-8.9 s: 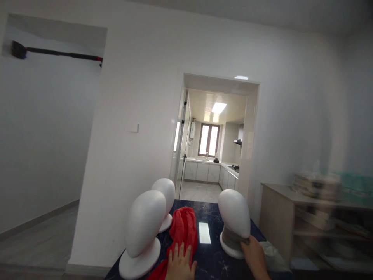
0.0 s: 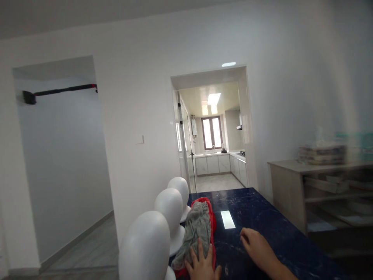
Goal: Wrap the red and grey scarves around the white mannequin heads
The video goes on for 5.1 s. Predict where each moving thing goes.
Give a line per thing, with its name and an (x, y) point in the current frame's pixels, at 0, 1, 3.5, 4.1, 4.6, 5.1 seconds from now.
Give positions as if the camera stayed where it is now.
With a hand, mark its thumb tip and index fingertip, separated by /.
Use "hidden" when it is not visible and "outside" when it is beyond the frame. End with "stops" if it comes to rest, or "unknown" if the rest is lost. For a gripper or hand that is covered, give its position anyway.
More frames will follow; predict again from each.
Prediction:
white mannequin head: (146, 250) (146, 250) (222, 219) (232, 211) stops
grey scarf: (196, 232) (204, 224) stops
left hand: (214, 269)/(211, 247) (238, 267)/(235, 251) (227, 237)/(214, 222) (235, 246)/(225, 221) unknown
right hand: (243, 240)/(240, 244) (254, 234)/(252, 238) (249, 246)/(249, 233) (248, 245)/(249, 232) (245, 248)/(242, 232) (248, 245)/(242, 233)

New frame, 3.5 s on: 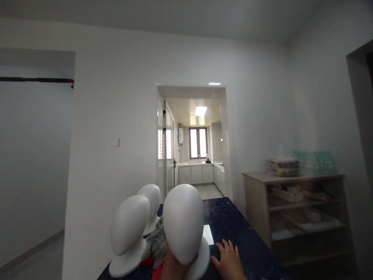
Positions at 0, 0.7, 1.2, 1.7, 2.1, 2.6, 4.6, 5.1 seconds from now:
white mannequin head: (184, 227) (199, 220) (197, 220) (197, 220) (197, 220) (196, 220) (197, 224) (197, 224)
left hand: (191, 248)/(180, 233) (200, 259)/(194, 232) unknown
right hand: (214, 257)/(217, 244) (213, 257)/(217, 242) (210, 260)/(210, 243) (213, 257)/(210, 244) (214, 257)/(209, 244) (215, 255)/(210, 245) (220, 250)/(217, 242) (217, 244)/(218, 257)

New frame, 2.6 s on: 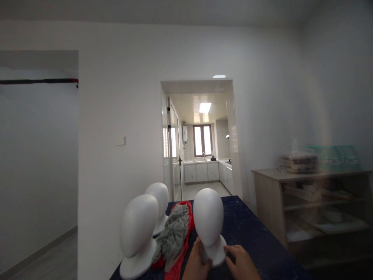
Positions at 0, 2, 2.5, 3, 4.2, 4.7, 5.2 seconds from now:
white mannequin head: (209, 222) (212, 232) stops
grey scarf: (174, 233) hidden hidden outside hidden outside outside
right hand: (229, 259)/(222, 247) (234, 253)/(229, 244) (231, 247)/(233, 261) outside outside outside (301, 274)/(305, 279)

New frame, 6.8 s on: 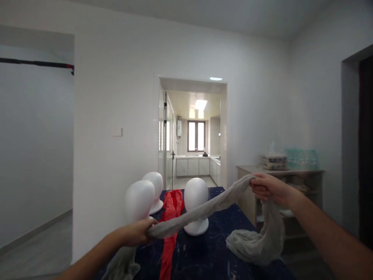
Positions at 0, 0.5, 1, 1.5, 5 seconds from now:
grey scarf: (210, 207) (213, 182) (205, 186) (243, 176) (208, 234)
right hand: (248, 184)/(251, 187) (212, 188)/(213, 185) (194, 209)/(198, 207) (239, 181)/(241, 179) (204, 231)/(203, 227)

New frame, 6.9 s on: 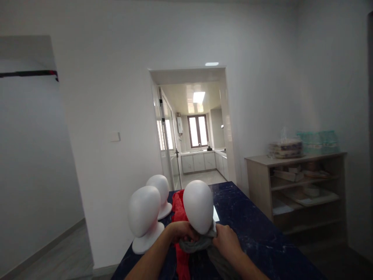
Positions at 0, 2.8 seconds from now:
grey scarf: (205, 244) (212, 249)
left hand: (196, 243)/(196, 239) (208, 253)/(194, 221)
right hand: (220, 238)/(216, 236) (217, 267)/(207, 254)

